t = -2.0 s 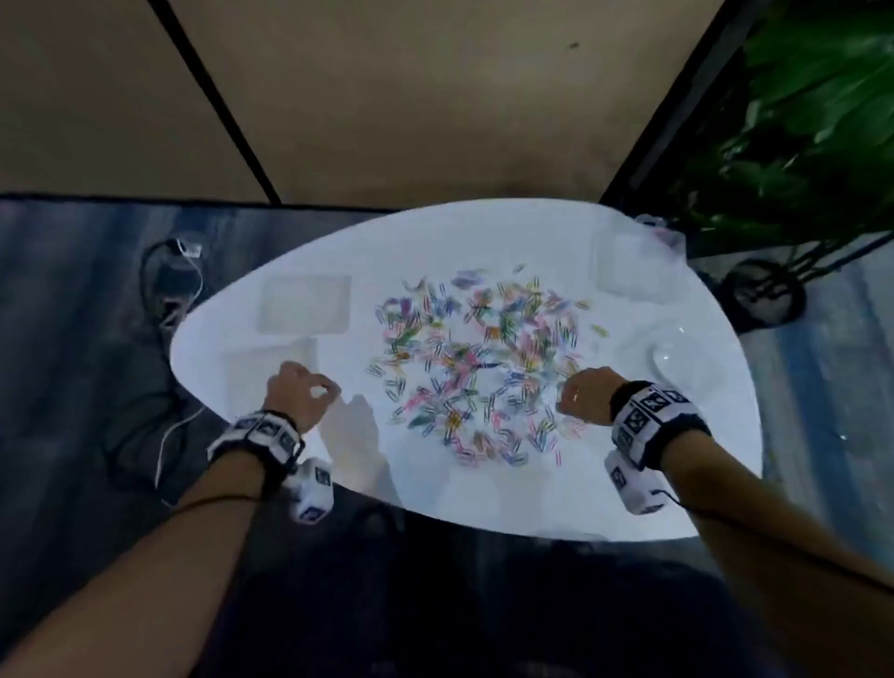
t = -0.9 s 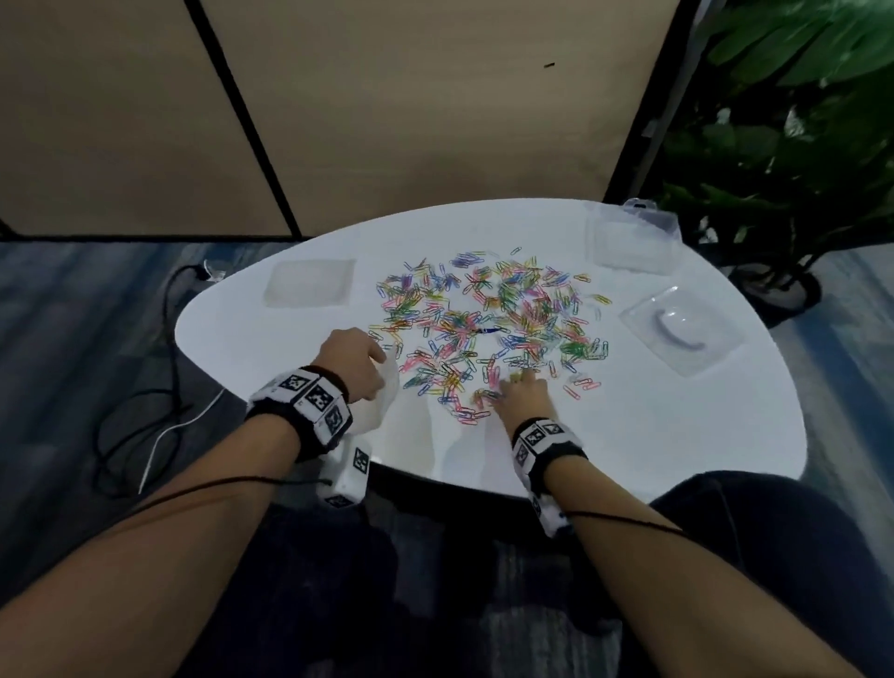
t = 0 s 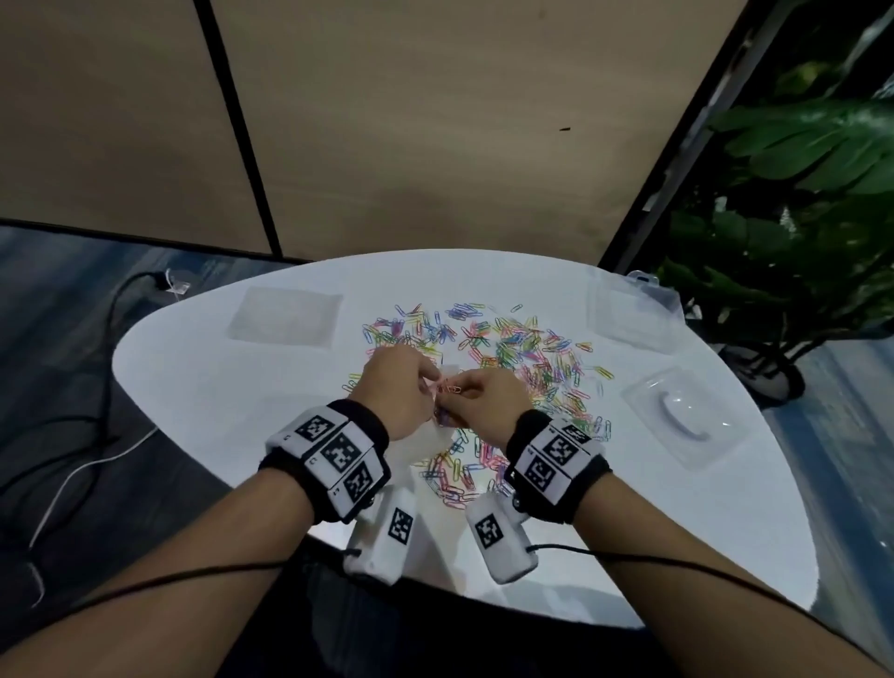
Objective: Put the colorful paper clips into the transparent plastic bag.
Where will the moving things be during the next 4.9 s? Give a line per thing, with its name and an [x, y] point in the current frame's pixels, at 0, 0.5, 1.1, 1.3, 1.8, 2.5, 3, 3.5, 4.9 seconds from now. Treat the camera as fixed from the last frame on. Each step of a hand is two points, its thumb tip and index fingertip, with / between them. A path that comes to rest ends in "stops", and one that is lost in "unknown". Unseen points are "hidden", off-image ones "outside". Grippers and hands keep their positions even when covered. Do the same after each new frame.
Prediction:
transparent plastic bag: [423, 436] [421, 408] [384, 388] [351, 398] [389, 428] [395, 429] [375, 424] [375, 425] [382, 411]
left hand: [423, 393]/[434, 382] [406, 373]/[423, 363] [361, 350]/[383, 340] [333, 351]/[355, 342] [383, 399]/[398, 386] [381, 398]/[401, 385] [362, 391]/[385, 377] [362, 398]/[365, 400] [361, 389]/[378, 378]
right hand: [441, 398]/[438, 398] [463, 389]/[451, 371] [503, 476]/[513, 433] [524, 454]/[510, 453] [480, 397]/[478, 389] [444, 397]/[429, 393] [511, 450]/[499, 427] [489, 406]/[493, 409] [474, 408]/[465, 394]

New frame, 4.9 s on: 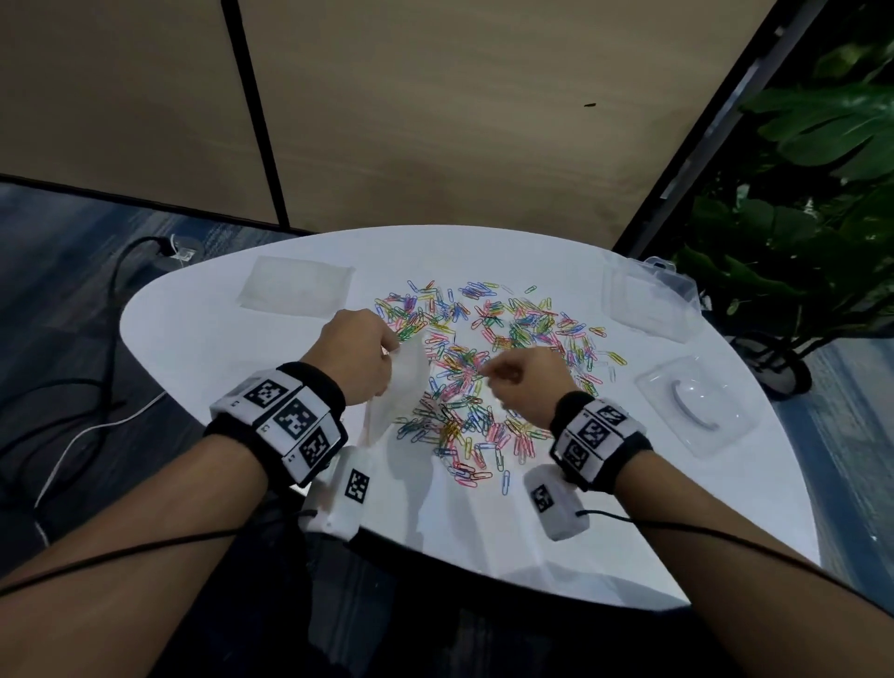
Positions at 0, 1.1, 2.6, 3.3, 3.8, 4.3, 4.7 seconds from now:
transparent plastic bag: [400, 384] [396, 395] [360, 386] [372, 386] [379, 421] [365, 383] [358, 383]
left hand: [379, 362]/[395, 351] [375, 369]/[392, 361] [330, 354]/[351, 352] [348, 353]/[368, 350] [375, 368]/[395, 382] [339, 352]/[360, 343] [333, 358]/[353, 355]
right hand: [491, 386]/[481, 372] [492, 418]/[503, 422] [446, 453]/[461, 396] [457, 358]/[456, 350] [412, 372]/[403, 370] [478, 480]/[493, 422] [442, 440]/[427, 400]

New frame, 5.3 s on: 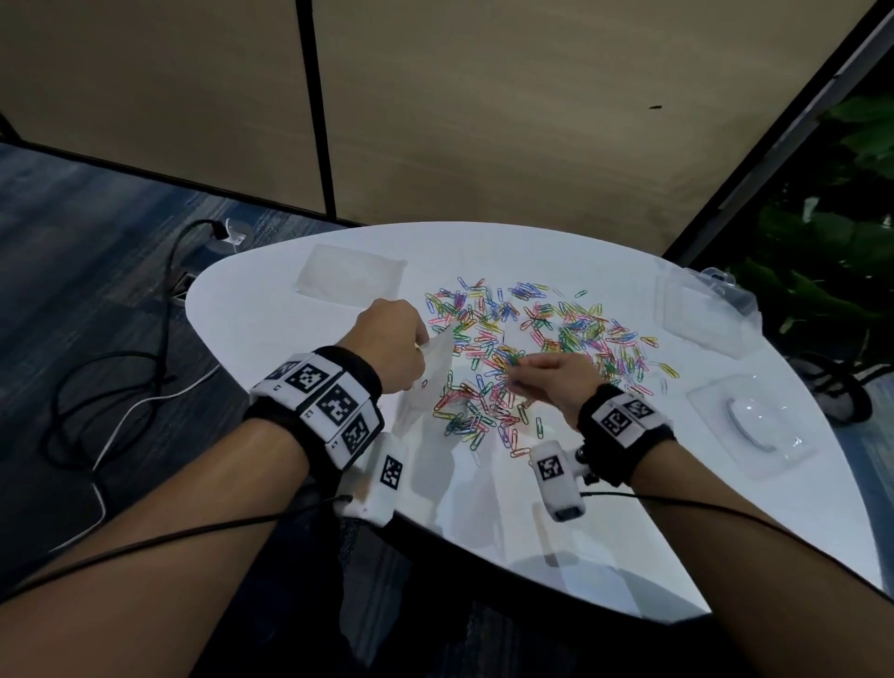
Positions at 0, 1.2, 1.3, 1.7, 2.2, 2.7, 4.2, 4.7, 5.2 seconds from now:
transparent plastic bag: [426, 380] [430, 403] [433, 383] [398, 360] [398, 374] [408, 381] [391, 366] [399, 372] [409, 376]
left hand: [404, 348]/[422, 344] [422, 354]/[440, 352] [412, 348]/[428, 344] [368, 312]/[387, 311] [385, 340]/[402, 341] [399, 346]/[415, 349] [361, 328]/[383, 329] [374, 337]/[394, 335] [389, 341]/[407, 340]
right hand: [511, 375]/[512, 368] [463, 374]/[437, 367] [485, 365]/[466, 356] [483, 465]/[514, 401] [484, 414]/[476, 417] [499, 380]/[503, 387] [462, 418]/[470, 385] [486, 393]/[473, 392] [461, 321]/[454, 316]

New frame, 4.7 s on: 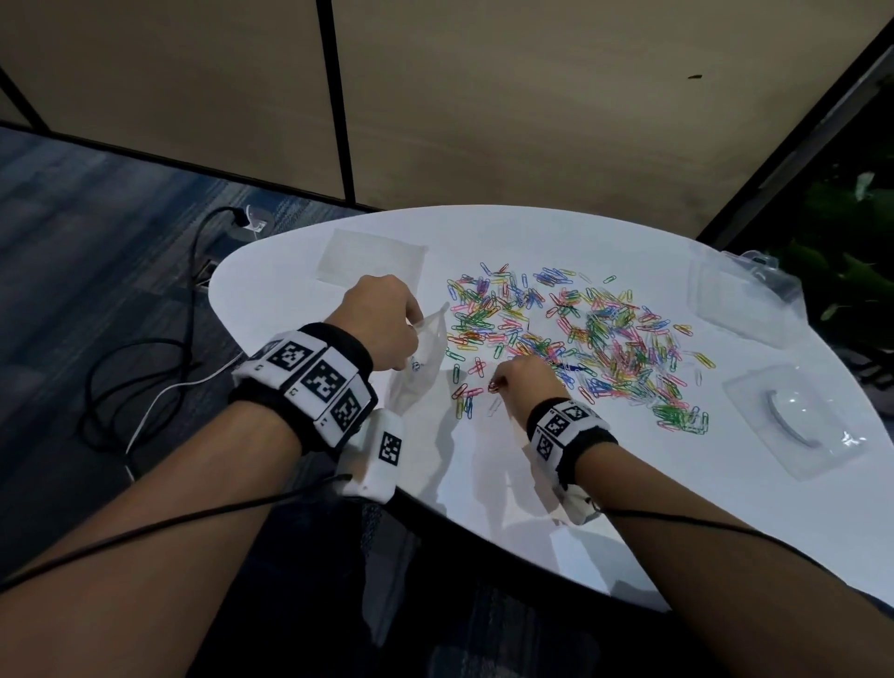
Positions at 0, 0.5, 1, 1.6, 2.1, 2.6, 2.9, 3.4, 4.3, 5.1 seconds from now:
transparent plastic bag: [422, 361] [432, 365] [426, 378] [422, 362] [434, 359] [453, 400] [455, 400] [462, 398] [448, 365] [448, 384]
left hand: [397, 325]/[417, 323] [412, 328]/[430, 327] [409, 327]/[432, 327] [403, 321]/[422, 322] [413, 331]/[433, 329] [456, 345]/[469, 344] [458, 350]/[474, 348] [455, 358]/[471, 349] [424, 326]/[444, 328] [441, 331]/[458, 333]
right hand: [510, 382]/[496, 381] [487, 308]/[478, 303] [476, 343]/[449, 330] [544, 422]/[511, 377] [561, 368]/[563, 363] [480, 346]/[480, 342] [468, 378]/[466, 367] [488, 374]/[473, 353] [542, 368]/[533, 355] [478, 354]/[471, 343]

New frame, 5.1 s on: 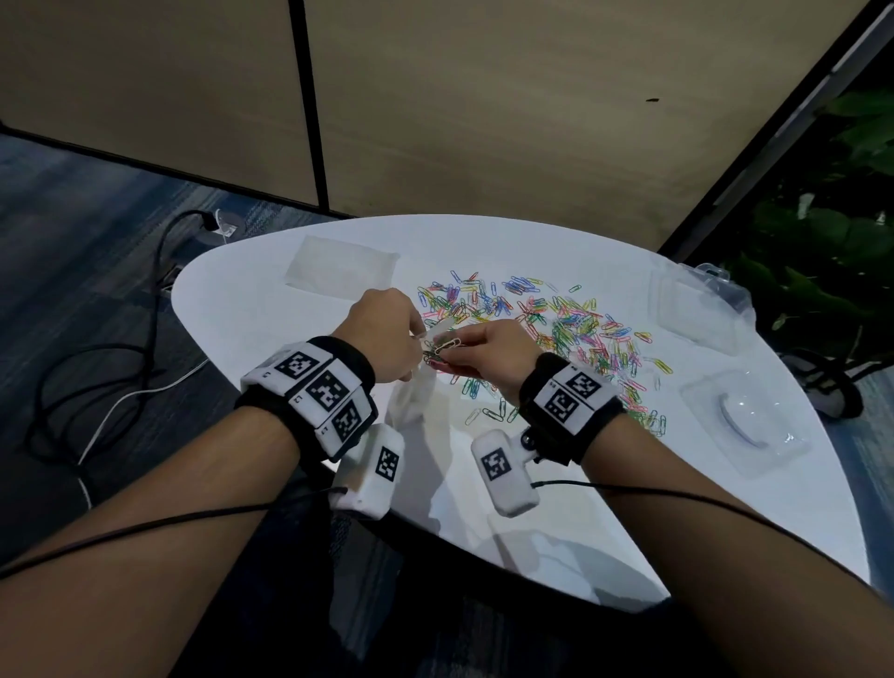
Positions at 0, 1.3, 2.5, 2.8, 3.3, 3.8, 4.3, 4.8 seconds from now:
transparent plastic bag: [413, 389] [405, 368] [406, 386] [368, 356] [345, 352] [368, 359] [375, 369] [370, 358]
left hand: [407, 336]/[423, 339] [378, 331]/[398, 333] [391, 331]/[407, 333] [332, 313]/[353, 317] [320, 321]/[344, 318] [345, 331]/[372, 336] [360, 334]/[386, 337] [346, 326]/[370, 330]
right hand: [444, 359]/[437, 348] [482, 378]/[474, 379] [423, 354]/[405, 347] [452, 304]/[425, 300] [421, 407]/[421, 364] [479, 394]/[466, 390] [406, 318]/[408, 302] [437, 325]/[410, 327]

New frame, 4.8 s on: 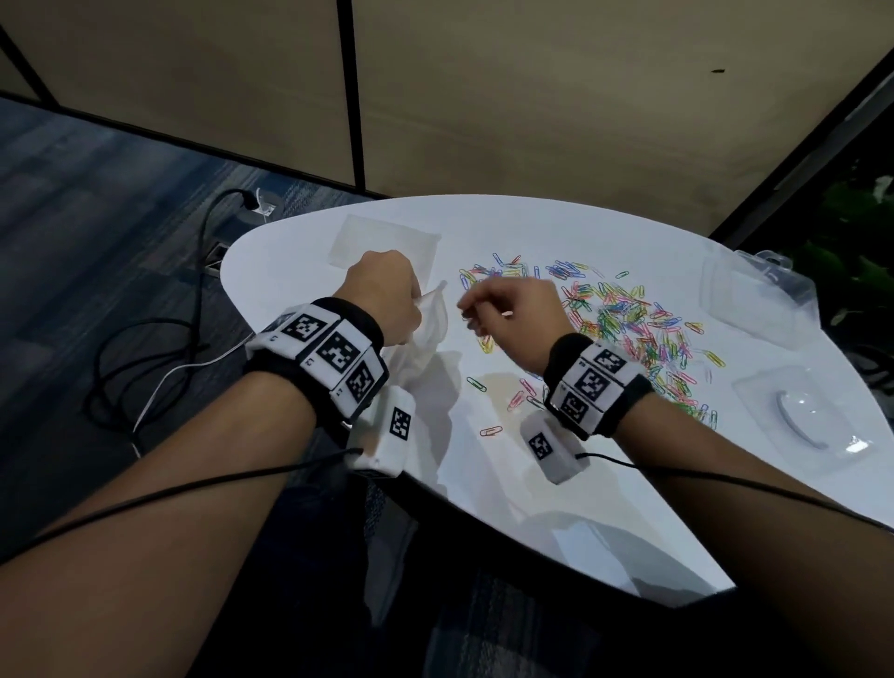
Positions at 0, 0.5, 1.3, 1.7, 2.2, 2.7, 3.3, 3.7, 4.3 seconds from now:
transparent plastic bag: [419, 340] [422, 337] [453, 361] [492, 367] [499, 379] [509, 357] [527, 364] [553, 383] [563, 359]
left hand: [396, 306]/[419, 311] [399, 316]/[418, 318] [430, 333]/[451, 341] [481, 343]/[494, 336] [494, 331]/[510, 326] [488, 332]/[499, 330] [512, 326]/[525, 337] [553, 338]/[562, 331] [549, 331]/[558, 326]
right hand: [487, 308]/[459, 309] [512, 454]/[511, 391] [580, 365]/[579, 362] [532, 338]/[526, 337] [535, 335]/[519, 333] [605, 409]/[588, 381] [634, 373]/[634, 365] [586, 345]/[583, 343] [663, 414]/[697, 397]

